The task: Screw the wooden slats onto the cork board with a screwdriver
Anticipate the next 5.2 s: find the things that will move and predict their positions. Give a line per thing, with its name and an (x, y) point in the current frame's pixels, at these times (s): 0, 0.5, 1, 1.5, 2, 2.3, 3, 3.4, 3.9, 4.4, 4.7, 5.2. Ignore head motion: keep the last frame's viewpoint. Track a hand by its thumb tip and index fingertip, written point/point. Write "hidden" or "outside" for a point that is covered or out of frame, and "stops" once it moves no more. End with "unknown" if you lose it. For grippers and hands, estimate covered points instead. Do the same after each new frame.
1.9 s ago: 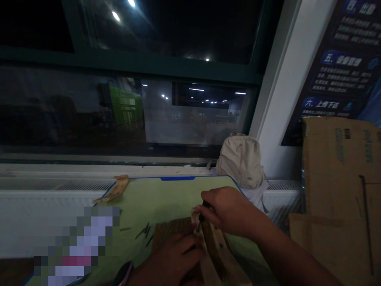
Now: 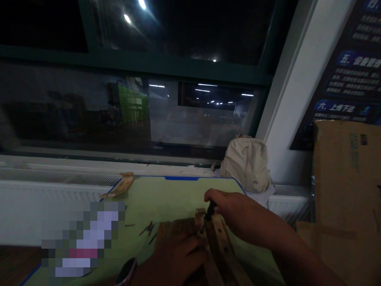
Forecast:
left hand: (202, 282)/(213, 264) (200, 285)/(213, 265) (202, 284)/(213, 263) (202, 285)/(215, 266) outside/(215, 266) outside/(214, 269) outside/(214, 267) outside/(214, 266) outside/(213, 267) outside/(211, 268) outside/(213, 268) outside/(210, 265)
right hand: (221, 210)/(206, 206) (219, 214)/(210, 213) (213, 215)/(211, 214) (205, 209)/(204, 204) (206, 212)/(196, 203) (206, 210)/(198, 205) (203, 213)/(198, 211) (199, 214)/(206, 210) (197, 218)/(199, 208) (205, 223)/(204, 215) (207, 222)/(207, 218) (211, 224)/(208, 215)

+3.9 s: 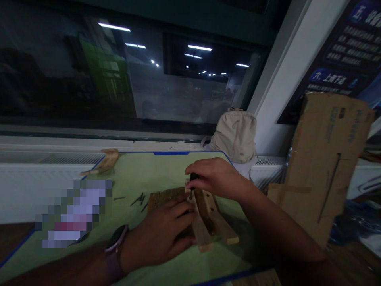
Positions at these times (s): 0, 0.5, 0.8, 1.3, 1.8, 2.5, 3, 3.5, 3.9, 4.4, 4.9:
small black-handled screwdriver: (193, 180) (198, 183) (198, 182) (201, 184) (199, 185) (198, 181) (195, 182) (195, 177) (197, 181) (198, 185) (196, 189)
left hand: (195, 239)/(200, 224) (195, 242)/(199, 225) (197, 242)/(201, 225) (198, 243)/(198, 223) stops
right hand: (186, 188)/(188, 178) (194, 191)/(193, 184) (196, 191)/(196, 187) (199, 191)/(197, 184) (190, 182)/(203, 181) (190, 184)/(199, 180) (191, 190)/(190, 187) (189, 185)/(192, 176) (193, 188)/(194, 184) (195, 188)/(201, 185) (200, 192)/(194, 193)

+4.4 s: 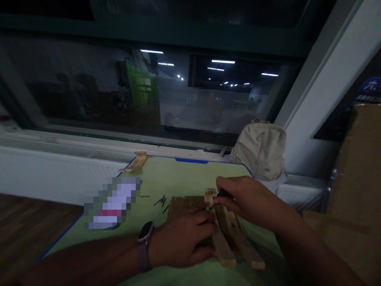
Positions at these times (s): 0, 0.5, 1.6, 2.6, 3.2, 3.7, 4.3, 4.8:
right hand: (217, 199)/(223, 196) (222, 203)/(216, 204) (210, 197)/(222, 196) (226, 193)/(218, 199) (217, 185)/(217, 187) (214, 194)/(222, 192) (218, 195)/(218, 194) (217, 192)/(220, 190)

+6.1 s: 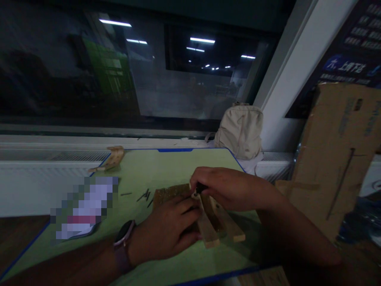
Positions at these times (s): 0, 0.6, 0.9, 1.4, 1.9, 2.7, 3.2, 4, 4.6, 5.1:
small black-handled screwdriver: (200, 188) (201, 182) (198, 177) (207, 177) (203, 185) (197, 177) (202, 181) (201, 179) (205, 174) (206, 181)
right hand: (204, 194)/(193, 193) (198, 188)/(197, 180) (201, 182)/(189, 177) (194, 178)/(207, 175) (203, 192)/(198, 190) (196, 179)/(199, 178) (201, 188)/(198, 183) (194, 177)/(202, 175) (195, 182)/(201, 176) (206, 189)/(199, 183)

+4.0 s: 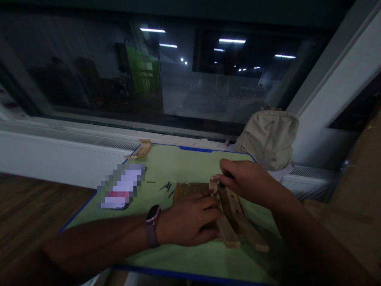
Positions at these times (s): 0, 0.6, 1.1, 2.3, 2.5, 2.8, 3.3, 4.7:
left hand: (222, 237)/(221, 221) (219, 233)/(223, 222) (215, 231)/(223, 225) (219, 233)/(225, 220) (219, 233)/(225, 220) (220, 234)/(223, 221) (223, 235)/(220, 219) (222, 237)/(219, 218)
right hand: (217, 177)/(225, 177) (217, 182)/(224, 178) (229, 191)/(222, 184) (211, 185)/(218, 178) (210, 178)/(222, 179) (216, 171)/(225, 171) (227, 181)/(223, 184) (222, 181)/(235, 184)

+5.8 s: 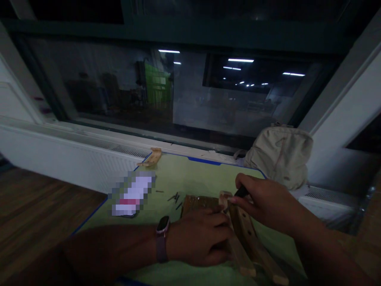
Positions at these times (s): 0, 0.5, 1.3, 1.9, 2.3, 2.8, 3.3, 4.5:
right hand: (233, 197)/(238, 192) (232, 196)/(242, 198) (244, 201)/(239, 204) (239, 195)/(231, 186) (236, 198)/(242, 197) (244, 191)/(234, 188) (243, 200)/(242, 206) (225, 189)/(232, 186)

